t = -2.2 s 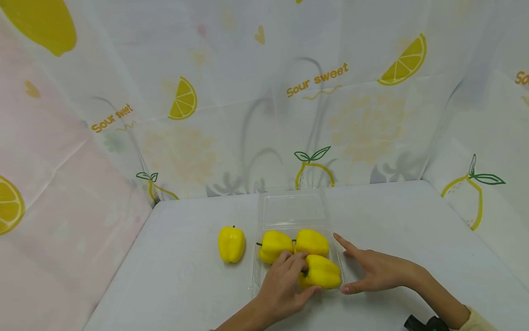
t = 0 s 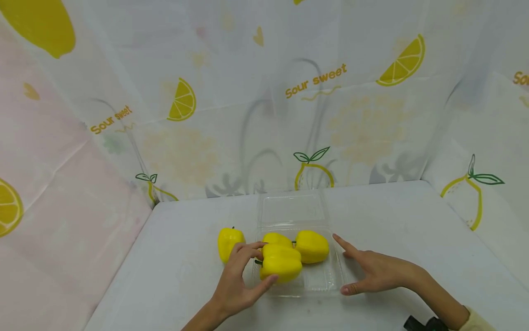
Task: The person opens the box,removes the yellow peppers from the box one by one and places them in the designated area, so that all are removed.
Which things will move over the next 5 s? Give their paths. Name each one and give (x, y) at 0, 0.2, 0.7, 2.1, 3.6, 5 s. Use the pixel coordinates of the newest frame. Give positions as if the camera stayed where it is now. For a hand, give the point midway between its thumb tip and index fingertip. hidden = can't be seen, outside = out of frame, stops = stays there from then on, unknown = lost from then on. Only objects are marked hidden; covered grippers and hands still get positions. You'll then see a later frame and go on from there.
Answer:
yellow bell pepper: (281, 263) (276, 263) (259, 260) (222, 251) (199, 245) (200, 251)
left hand: (267, 270) (261, 270) (242, 267) (204, 255) (183, 248) (187, 251)

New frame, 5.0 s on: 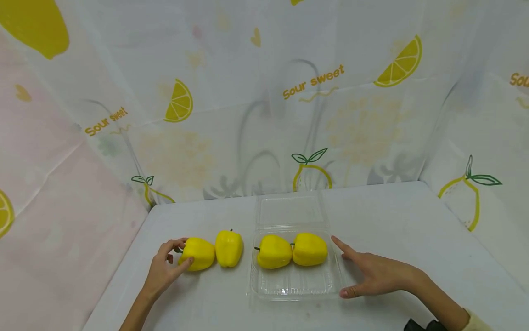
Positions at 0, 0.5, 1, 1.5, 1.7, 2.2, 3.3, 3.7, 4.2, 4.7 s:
left hand: (184, 254) (184, 248) (192, 248) (192, 246) (191, 245) (188, 242) (190, 242) (203, 246) (223, 249) (238, 250)

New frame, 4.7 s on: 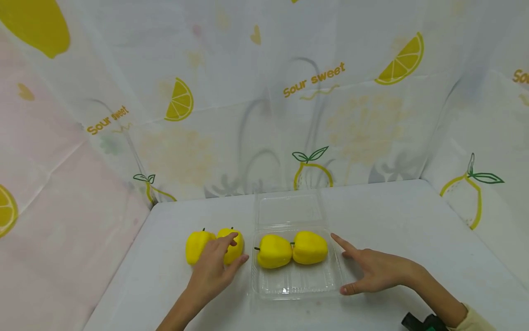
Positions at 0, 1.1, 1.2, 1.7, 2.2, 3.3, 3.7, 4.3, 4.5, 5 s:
left hand: (238, 248) (262, 251) (264, 251) (266, 252) (266, 251) (267, 253) (266, 255) (264, 255) (262, 255) (256, 255)

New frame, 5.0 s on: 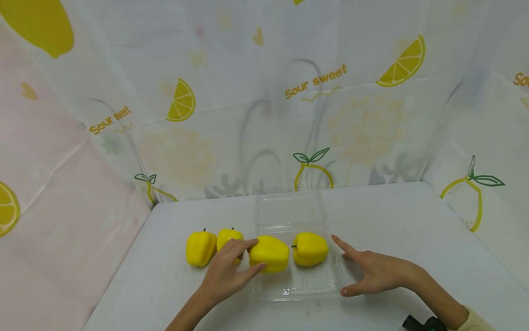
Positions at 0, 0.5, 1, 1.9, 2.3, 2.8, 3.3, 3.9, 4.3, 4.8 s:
yellow bell pepper: (269, 254) (264, 256) (258, 259) (245, 263) (238, 265) (231, 272) (226, 275) (224, 280) stops
left hand: (257, 255) (250, 257) (241, 261) (227, 266) (218, 267) (212, 271) (206, 274) (205, 279) stops

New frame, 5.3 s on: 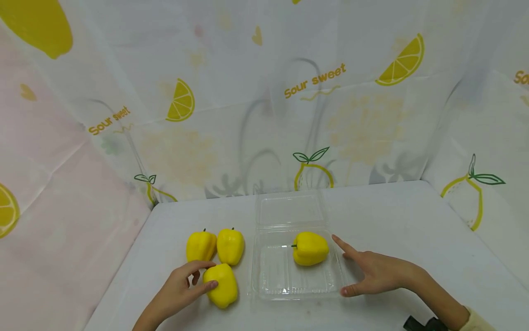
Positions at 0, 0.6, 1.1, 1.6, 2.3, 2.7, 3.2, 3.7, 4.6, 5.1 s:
left hand: (212, 276) (215, 272) (217, 269) (228, 262) (254, 255) (263, 251) (278, 249) (288, 249) (296, 249) (299, 248)

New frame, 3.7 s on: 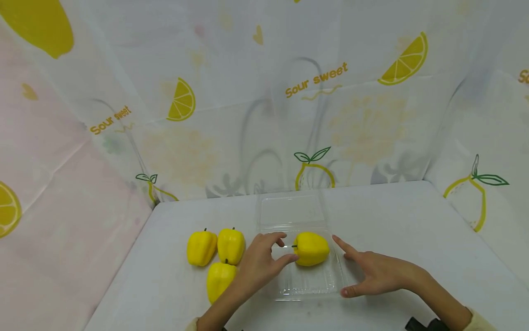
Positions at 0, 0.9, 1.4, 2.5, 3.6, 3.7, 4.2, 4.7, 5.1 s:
yellow bell pepper: (312, 249) (312, 249) (312, 249) (311, 248) (304, 255) (303, 256) (297, 259) (290, 259) (282, 260)
left hand: (289, 249) (297, 249) (300, 248) (303, 250) (297, 259) (295, 259) (290, 260) (282, 260) (274, 261)

